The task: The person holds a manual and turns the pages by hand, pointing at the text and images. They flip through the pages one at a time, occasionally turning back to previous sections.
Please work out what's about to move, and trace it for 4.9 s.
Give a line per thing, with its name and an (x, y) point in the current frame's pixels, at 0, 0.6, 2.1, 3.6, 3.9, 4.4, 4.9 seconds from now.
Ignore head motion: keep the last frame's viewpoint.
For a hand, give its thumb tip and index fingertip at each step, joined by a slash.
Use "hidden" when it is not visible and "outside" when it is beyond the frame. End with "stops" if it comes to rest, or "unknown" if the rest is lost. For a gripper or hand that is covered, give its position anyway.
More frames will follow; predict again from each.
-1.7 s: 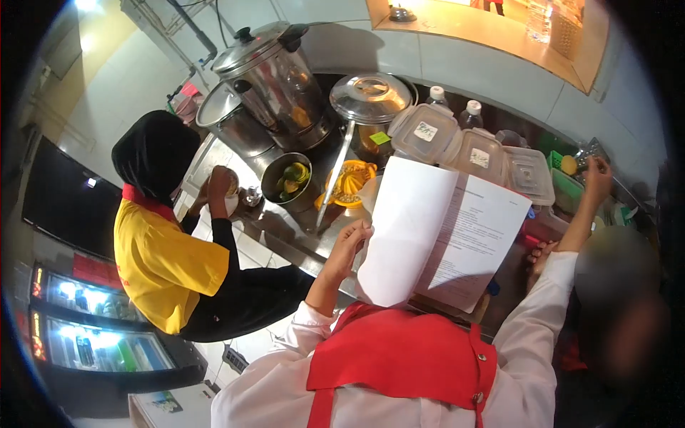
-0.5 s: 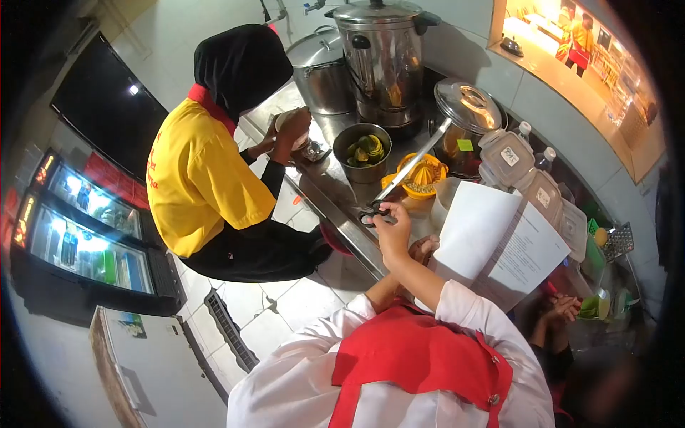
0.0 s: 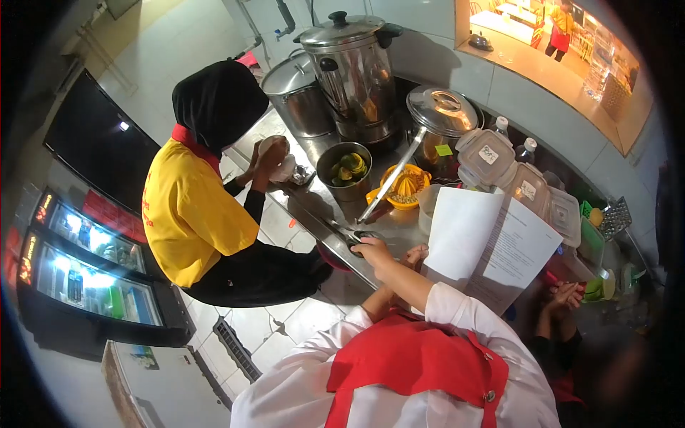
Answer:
left hand: (399, 256)/(406, 258) (408, 235)/(409, 240) (408, 233)/(405, 237) (403, 231)/(402, 236) (411, 234)/(409, 241) (423, 245)/(420, 251) (432, 260)/(432, 255)
right hand: (351, 248)/(358, 241) (475, 278)/(474, 281) (535, 289)/(547, 282) (534, 290)/(532, 294) (525, 304)/(520, 307) (459, 294)/(456, 292) (450, 289)/(450, 281)

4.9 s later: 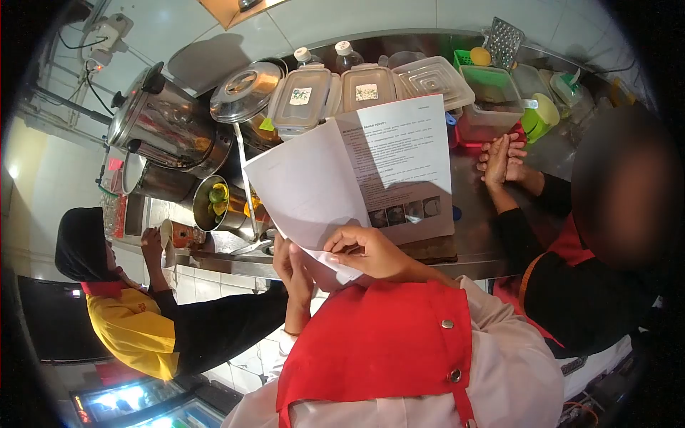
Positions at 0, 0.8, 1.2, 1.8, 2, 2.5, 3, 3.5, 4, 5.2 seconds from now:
red-covered paper manual: (354, 187) (356, 187) (359, 187) (351, 192) (351, 192) (351, 192) (351, 191) (352, 191) (353, 191) (321, 212)
left hand: (299, 244)/(301, 236) (311, 253)/(309, 241) (317, 250)/(315, 243) (277, 234)/(276, 237) (277, 231)/(278, 235) (279, 231)/(280, 228) (278, 232)/(276, 241) (271, 231)/(270, 233) (272, 235)/(282, 230) (330, 250)/(320, 234)
right hand: (334, 259)/(330, 251) (328, 264)/(329, 262) (330, 264)/(332, 257) (435, 177)/(458, 151) (432, 181)/(453, 152) (439, 179)/(453, 150) (448, 171)/(452, 158) (458, 178)/(450, 175) (459, 180)/(450, 177) (364, 227)/(347, 229)

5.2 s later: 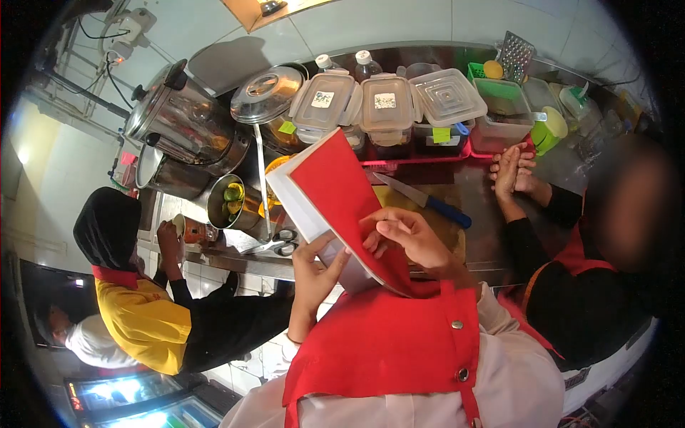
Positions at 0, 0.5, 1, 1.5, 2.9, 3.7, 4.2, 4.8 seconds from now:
red-covered paper manual: (340, 212) (335, 211) (338, 211) (337, 211) (360, 190) stops
left hand: (347, 249)/(337, 234) (359, 247)/(344, 233) (354, 249)/(351, 238) (356, 252)/(350, 237) (262, 231)/(271, 232) (274, 227)/(283, 229) stops
right hand: (381, 227)/(365, 229) (371, 244)/(364, 236) (374, 251)/(370, 221) (376, 253)/(369, 221) (462, 176)/(465, 161) (441, 188)/(463, 167) (441, 187)/(470, 166) (467, 183)/(457, 182)

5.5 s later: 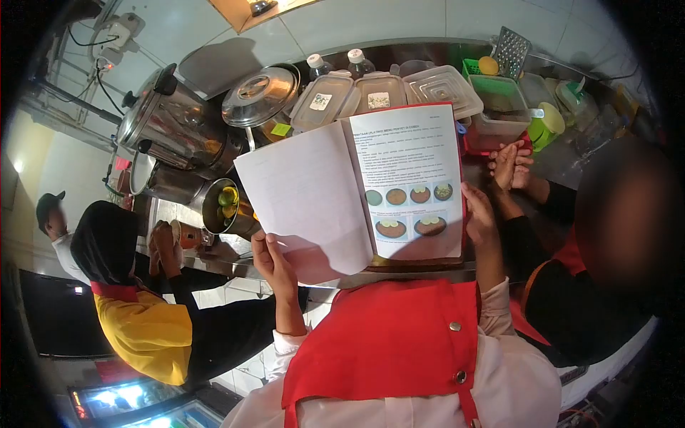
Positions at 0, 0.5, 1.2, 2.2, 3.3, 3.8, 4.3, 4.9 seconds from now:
left hand: (268, 235)/(275, 233) (269, 237)/(274, 233) (270, 239)/(265, 226) (276, 241)/(289, 237) (294, 239)/(290, 239) (236, 245)/(246, 245) (238, 241)/(248, 249) (246, 244)/(258, 252)
right hand: (467, 186)/(455, 183) (461, 188)/(449, 185) (457, 190)/(448, 186) (458, 198)/(468, 164) (443, 196)/(443, 184) (457, 190)/(450, 180) (470, 182)/(454, 178) (469, 181)/(452, 174)

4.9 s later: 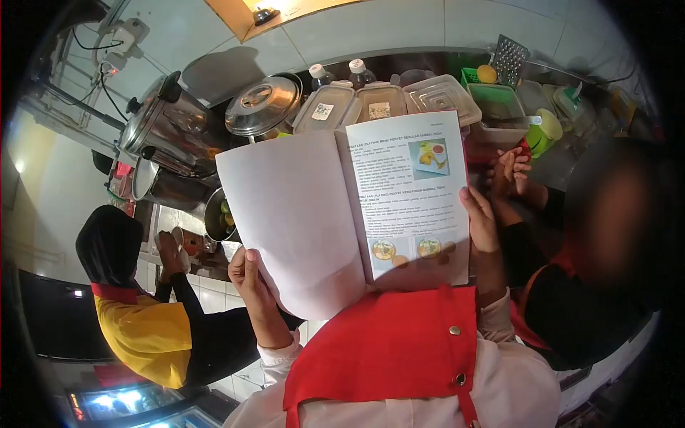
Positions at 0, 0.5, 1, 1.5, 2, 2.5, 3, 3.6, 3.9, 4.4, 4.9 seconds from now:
red-covered paper manual: (350, 210) (346, 213) (343, 215) (352, 210) (352, 210) (346, 211) (357, 215) (377, 200) (373, 207) (348, 182) (357, 191)
left hand: (248, 251)/(260, 259) (256, 248)/(238, 218) (286, 242)/(294, 212) (295, 223)/(311, 202) (314, 230)/(313, 200) (270, 217)/(274, 187) (304, 217)/(319, 197) (325, 221)/(328, 199) (384, 255)/(361, 221) (273, 238)/(256, 236) (272, 232)/(266, 233)
right hand: (466, 190)/(450, 183) (461, 192)/(446, 181) (443, 193)/(428, 183) (436, 201)/(422, 196) (430, 199)/(420, 196) (435, 202)/(428, 195) (433, 208)/(426, 198) (432, 212)/(426, 203) (402, 248)/(391, 245) (438, 216)/(445, 175) (445, 197)/(456, 167)

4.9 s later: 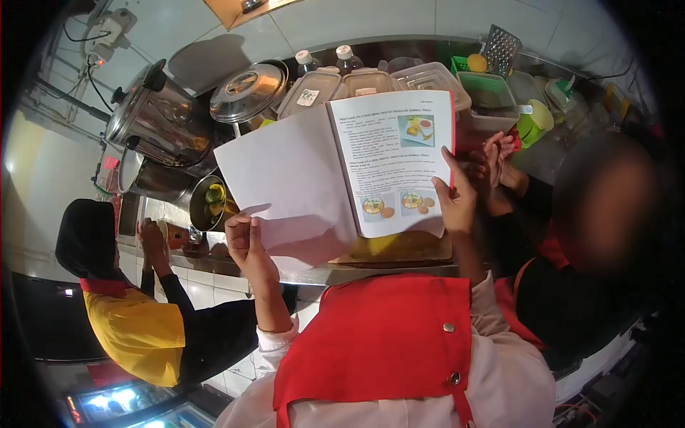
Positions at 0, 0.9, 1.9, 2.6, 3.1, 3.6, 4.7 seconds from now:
left hand: (256, 219)/(250, 220) (264, 218)/(257, 218) (262, 215)/(256, 216) (263, 217)/(259, 217) (267, 218)/(264, 220) (273, 222)/(271, 222) (276, 222)/(274, 220)
right hand: (435, 182)/(446, 151) (444, 177)/(436, 170) (448, 176)/(431, 171) (448, 178)/(429, 174) (458, 175)/(437, 168) (442, 183)/(425, 174) (444, 189)/(432, 181)

